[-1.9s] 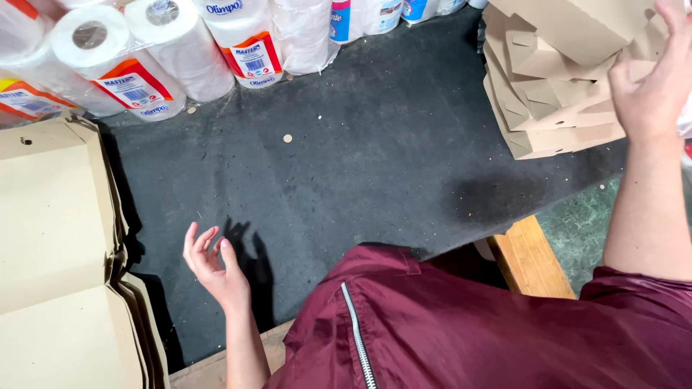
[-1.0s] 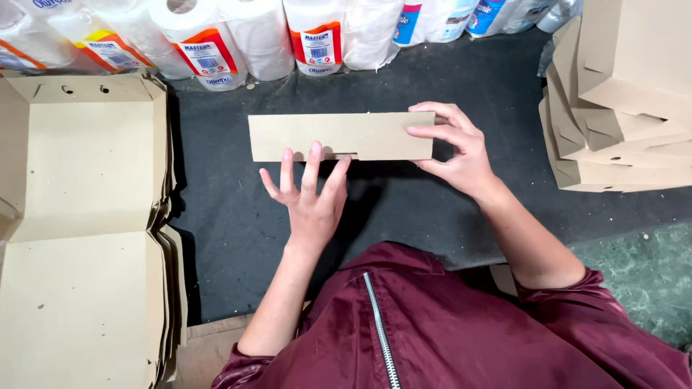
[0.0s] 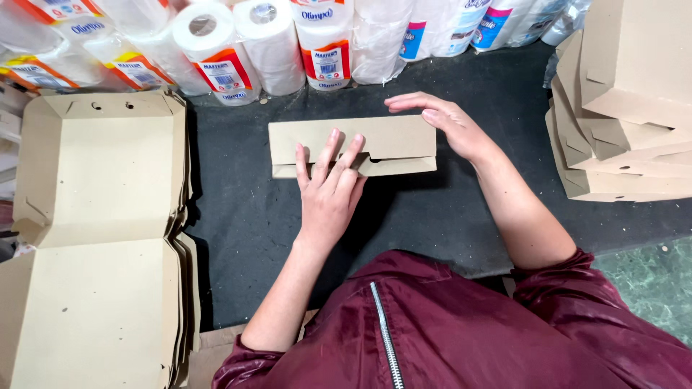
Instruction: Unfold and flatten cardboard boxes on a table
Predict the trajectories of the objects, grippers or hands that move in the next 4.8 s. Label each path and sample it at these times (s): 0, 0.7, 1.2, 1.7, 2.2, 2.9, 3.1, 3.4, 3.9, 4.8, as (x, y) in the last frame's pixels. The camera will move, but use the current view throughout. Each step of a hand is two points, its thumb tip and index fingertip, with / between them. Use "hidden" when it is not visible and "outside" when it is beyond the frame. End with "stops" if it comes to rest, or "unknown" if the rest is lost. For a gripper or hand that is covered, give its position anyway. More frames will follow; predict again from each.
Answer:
brown cardboard clamshell box: (353, 145) (351, 124) (348, 124) (348, 123) (351, 123) (348, 124) (350, 123) (350, 122) (350, 122) (379, 140)
left hand: (365, 169)/(356, 178) (384, 190)/(355, 178) (389, 189)/(366, 176) (385, 193)/(369, 175) (388, 191)/(373, 170) (300, 174)/(296, 182) (299, 167)/(301, 181) (303, 162)/(306, 176) (299, 153)/(295, 140) (328, 223)/(322, 217)
right hand: (423, 107)/(393, 102) (441, 88)/(429, 74) (417, 155)/(415, 146) (423, 155)/(418, 121) (422, 202)/(438, 156) (416, 184)/(426, 155) (420, 186)/(425, 158) (420, 188)/(422, 161) (421, 185)/(424, 157) (456, 96)/(464, 97)

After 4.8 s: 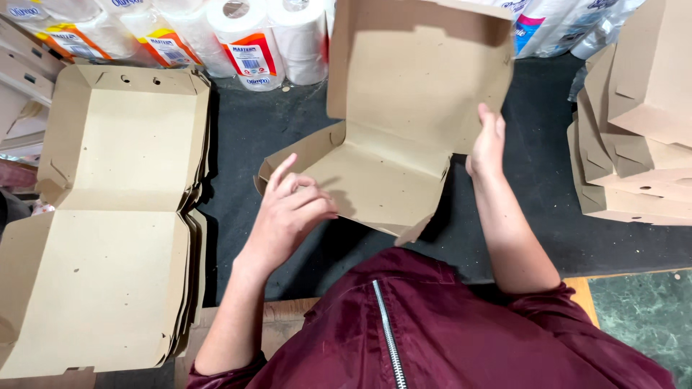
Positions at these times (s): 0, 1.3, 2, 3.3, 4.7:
brown cardboard clamshell box: (398, 140) (388, 124) (386, 129) (318, 155) (319, 159)
left hand: (340, 217)/(335, 209) (348, 163)/(331, 161) (343, 164)/(327, 163) (374, 203)/(376, 203) (375, 208)/(378, 199)
right hand: (479, 104)/(487, 106) (394, 195)/(387, 187) (390, 188)/(383, 187) (413, 211)/(406, 207) (458, 179)/(460, 163)

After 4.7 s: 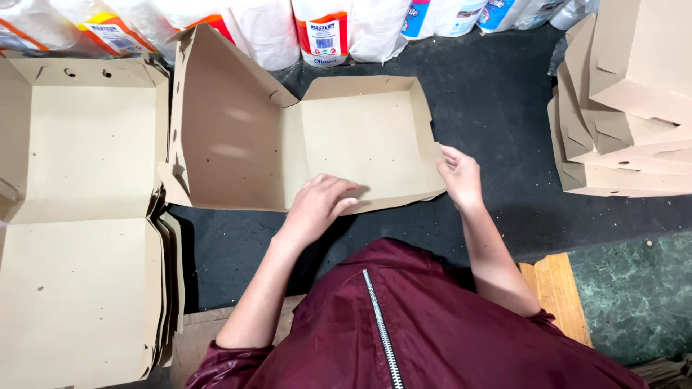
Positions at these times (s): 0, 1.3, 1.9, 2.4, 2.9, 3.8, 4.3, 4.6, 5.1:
brown cardboard clamshell box: (294, 149) (285, 97) (280, 140) (283, 141) (312, 142) (380, 140) stops
left hand: (356, 199)/(359, 189) (170, 128)/(124, 123) (319, 223)/(310, 221) (300, 202)/(304, 202) (312, 197)/(316, 207) (252, 205)/(257, 206) (259, 202)/(266, 204) (237, 211)/(246, 209) (252, 164)/(250, 146)
right hand: (440, 161)/(441, 145) (379, 211)/(370, 176) (376, 189)/(376, 187) (376, 189)/(375, 187) (422, 177)/(422, 174) (333, 212)/(321, 212) (333, 189)/(314, 194) (333, 213)/(320, 210) (354, 182)/(347, 163)

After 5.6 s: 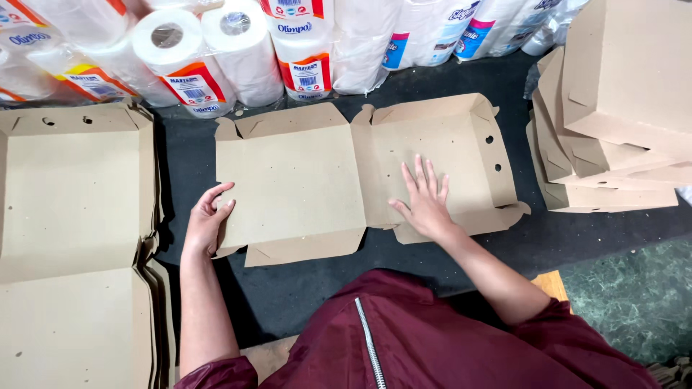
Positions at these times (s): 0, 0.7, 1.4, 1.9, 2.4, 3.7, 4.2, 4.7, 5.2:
brown cardboard clamshell box: (365, 173) (360, 176) (8, 299) (50, 274) stops
brown cardboard clamshell box: (635, 78) (635, 78) (635, 78) (635, 78) (635, 78) (615, 87) (345, 175) (334, 176) (326, 159)
left hand: (232, 202)/(228, 186) (231, 212)/(231, 191) outside outside (111, 302)/(78, 293) (251, 233)/(241, 215) (338, 182)/(355, 181) (350, 166)/(347, 175) (371, 204)/(345, 189)
right hand: (390, 195)/(405, 163) (435, 118)/(453, 95) (464, 146)/(471, 123) (494, 151)/(500, 129) outside (603, 112)/(650, 73) (405, 167)/(415, 109) (401, 152)/(377, 109) (420, 71)/(412, 57)

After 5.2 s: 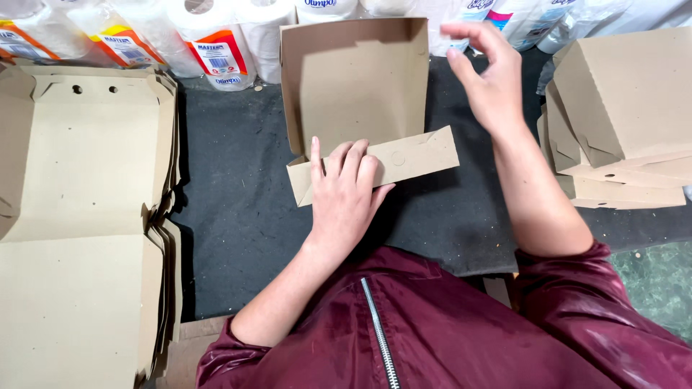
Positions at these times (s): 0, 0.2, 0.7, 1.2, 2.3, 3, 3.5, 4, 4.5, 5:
brown cardboard clamshell box: (362, 119) (360, 116) (359, 114) (358, 113) (357, 113) (357, 113) (355, 108) (356, 111) (357, 112) (356, 106)
left hand: (391, 183)/(368, 165) (394, 184)/(378, 156) (393, 189)/(389, 157) (393, 191)/(390, 159) (406, 196)/(416, 165) (399, 184)/(406, 153) (319, 166)/(323, 154) (314, 163)/(312, 174) (318, 164)/(326, 173) (290, 146)/(300, 149)
right hand: (449, 54)/(443, 41) (439, 133)/(438, 126) (440, 143)/(443, 142) (436, 145)/(442, 148) (436, 166)/(434, 161) (491, 139)/(468, 129) (399, 181)/(378, 148) (395, 181)/(379, 152) (395, 180)/(379, 155) (396, 176)/(384, 145)

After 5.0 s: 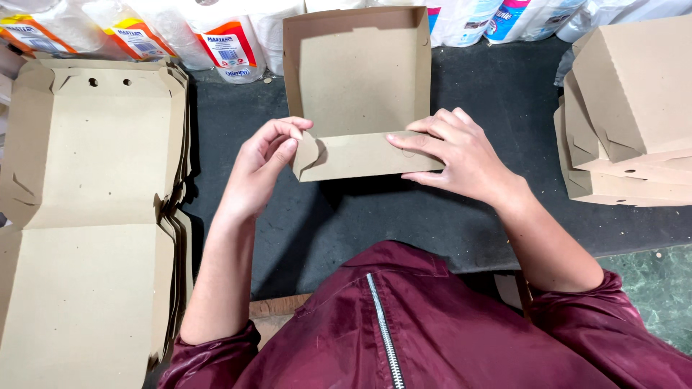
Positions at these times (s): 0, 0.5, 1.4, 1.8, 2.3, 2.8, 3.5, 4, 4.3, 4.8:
brown cardboard clamshell box: (362, 99) (365, 97) (453, 127) (436, 121) (376, 114) (438, 128) (411, 125) (410, 120) (405, 122) (403, 118)
left hand: (295, 139)/(305, 143) (383, 192)/(384, 141) (431, 239)/(427, 183) (384, 162)/(384, 166) (404, 168)/(394, 173) (407, 178)/(405, 196) (379, 144)/(365, 144) (391, 161)/(378, 158) (394, 172)/(387, 167) (390, 177)/(382, 168)
right hand: (403, 170)/(390, 139) (455, 70)/(451, 55) (534, 118)/(534, 111) (457, 146)/(515, 102) (405, 166)/(422, 116) (518, 122)/(615, 92) (406, 180)/(421, 177) (398, 183)/(407, 180) stops

